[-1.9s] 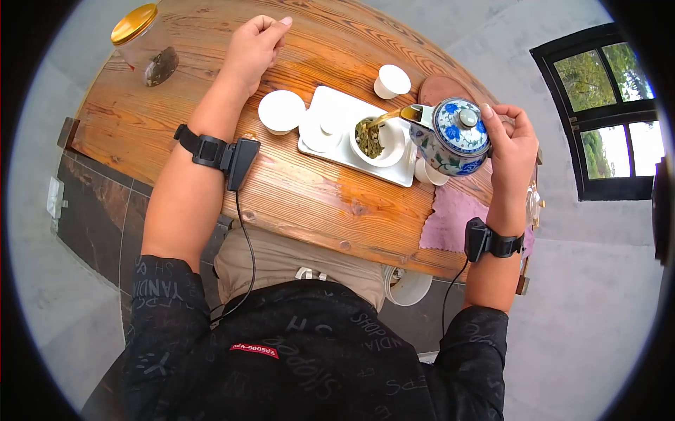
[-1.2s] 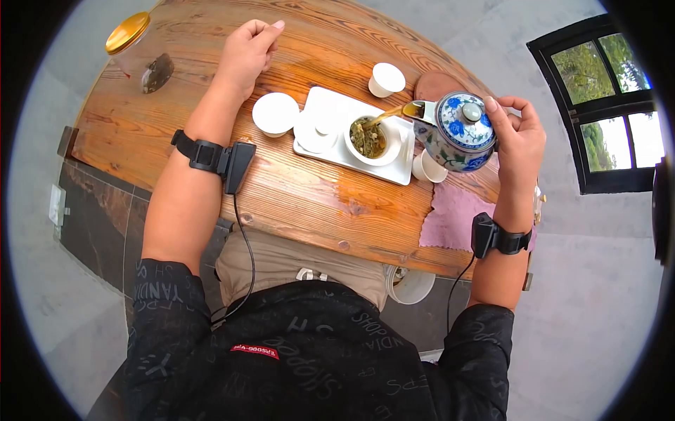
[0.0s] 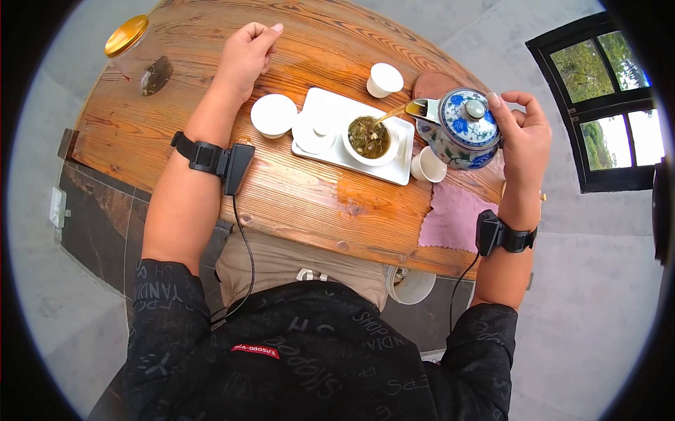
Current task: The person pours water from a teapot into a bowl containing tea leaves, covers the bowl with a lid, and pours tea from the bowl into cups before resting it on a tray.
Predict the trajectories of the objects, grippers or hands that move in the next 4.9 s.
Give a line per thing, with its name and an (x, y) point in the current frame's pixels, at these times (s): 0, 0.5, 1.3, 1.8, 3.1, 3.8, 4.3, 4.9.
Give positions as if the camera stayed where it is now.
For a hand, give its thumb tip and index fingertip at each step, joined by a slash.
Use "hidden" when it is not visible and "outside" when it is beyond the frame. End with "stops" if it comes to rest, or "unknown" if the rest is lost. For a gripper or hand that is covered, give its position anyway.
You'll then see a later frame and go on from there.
white gaiwan lid: (316, 131) (316, 131) (316, 131) (316, 131) (311, 129) (379, 132) (370, 136) (378, 136)
right hand: (492, 94)/(501, 97) (481, 97)/(489, 100) (504, 131)/(498, 140) (498, 133)/(493, 139) (324, 133)/(329, 123) (391, 134)/(393, 114) (376, 137)/(380, 119) (383, 138)/(386, 118)

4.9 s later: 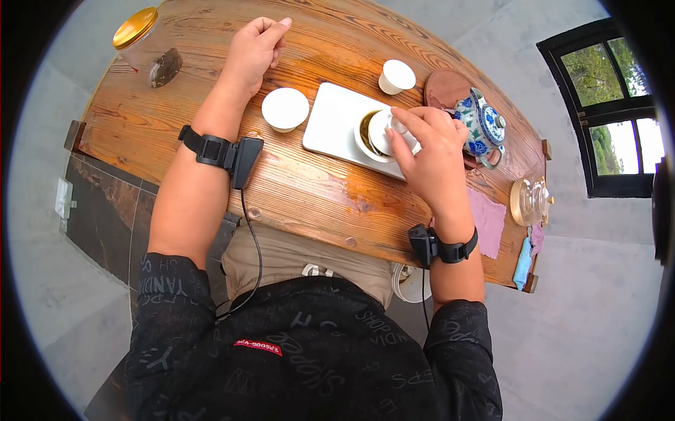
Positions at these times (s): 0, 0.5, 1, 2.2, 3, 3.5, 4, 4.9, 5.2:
white gaiwan bowl with tea leaves: (377, 139) (377, 139) (377, 139) (382, 138) (358, 115) (323, 103) (316, 91) (424, 69) (427, 70)
white gaiwan lid: (389, 132) (382, 132) (380, 135) (384, 134) (359, 110) (324, 100) (317, 88) (425, 65) (428, 67)
right hand: (395, 134)/(398, 114) (387, 132)/(392, 115) (387, 136)/(391, 119) (372, 160)/(394, 132) (351, 142)/(360, 103) (324, 125)/(313, 95) (318, 112)/(301, 80) (417, 78)/(430, 53) (428, 84)/(427, 61)

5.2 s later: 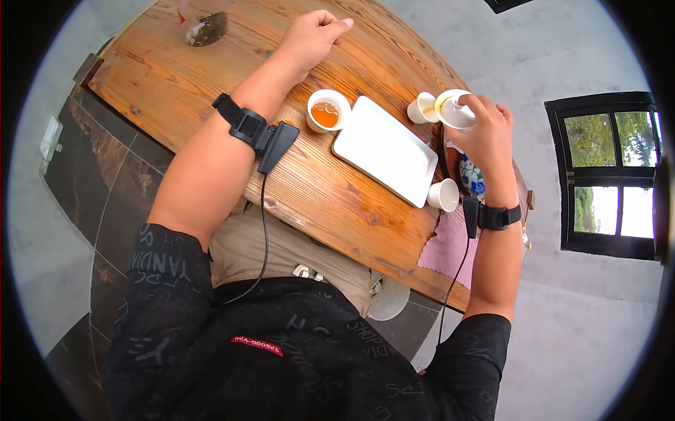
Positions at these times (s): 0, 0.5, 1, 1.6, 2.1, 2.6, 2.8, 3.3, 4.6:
white gaiwan bowl with tea leaves: (456, 112) (465, 100) (464, 99) (475, 126) (479, 195) (479, 195) (479, 194) (482, 192) (499, 190)
white gaiwan lid: (459, 109) (466, 100) (465, 100) (486, 126) (480, 195) (480, 195) (481, 194) (484, 193) (502, 192)
right hand: (457, 125)/(462, 106) (473, 117)/(466, 97) (471, 113)/(464, 96) (475, 134)/(492, 120) (475, 212)/(483, 194) (480, 213)/(480, 196) (480, 213)/(480, 197) (483, 209)/(483, 195) (501, 203)/(501, 197)

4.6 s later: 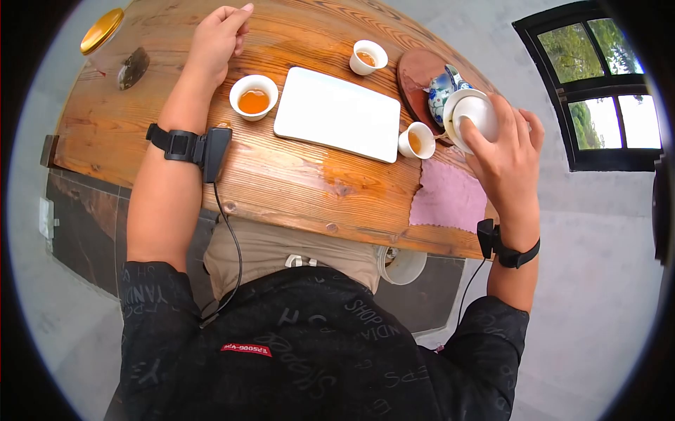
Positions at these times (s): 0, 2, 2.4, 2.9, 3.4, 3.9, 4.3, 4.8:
white gaiwan bowl with tea leaves: (469, 119) (456, 125) (452, 124) (395, 110) (352, 118) stops
white gaiwan lid: (474, 120) (461, 128) (452, 135) (402, 117) (352, 116) (351, 111) (353, 111) (369, 98)
right hand: (478, 134)/(473, 126) (462, 139)/(460, 131) (462, 144)/(455, 132) (393, 135)/(415, 108) (346, 134)/(365, 107) (349, 124)/(368, 107) (358, 113)/(367, 111) (377, 104)/(384, 99)

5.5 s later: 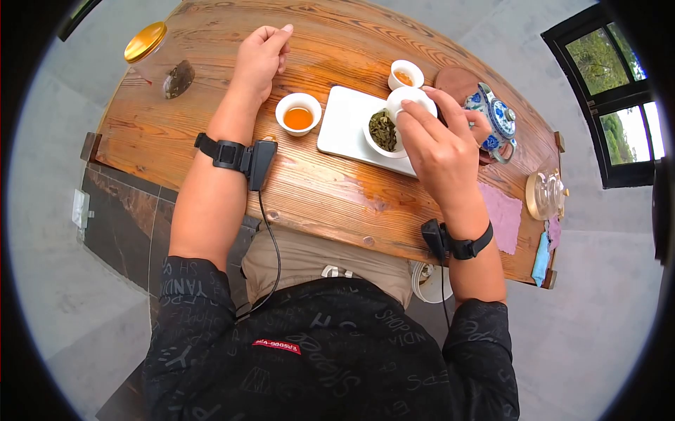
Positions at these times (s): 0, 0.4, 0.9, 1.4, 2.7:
white gaiwan lid: (410, 106) (403, 114) (402, 114) (393, 126) (404, 133)
right hand: (416, 124)/(410, 123) (403, 136)/(402, 139) (403, 136)/(401, 137) (405, 126)/(408, 117) (427, 132)/(435, 126)

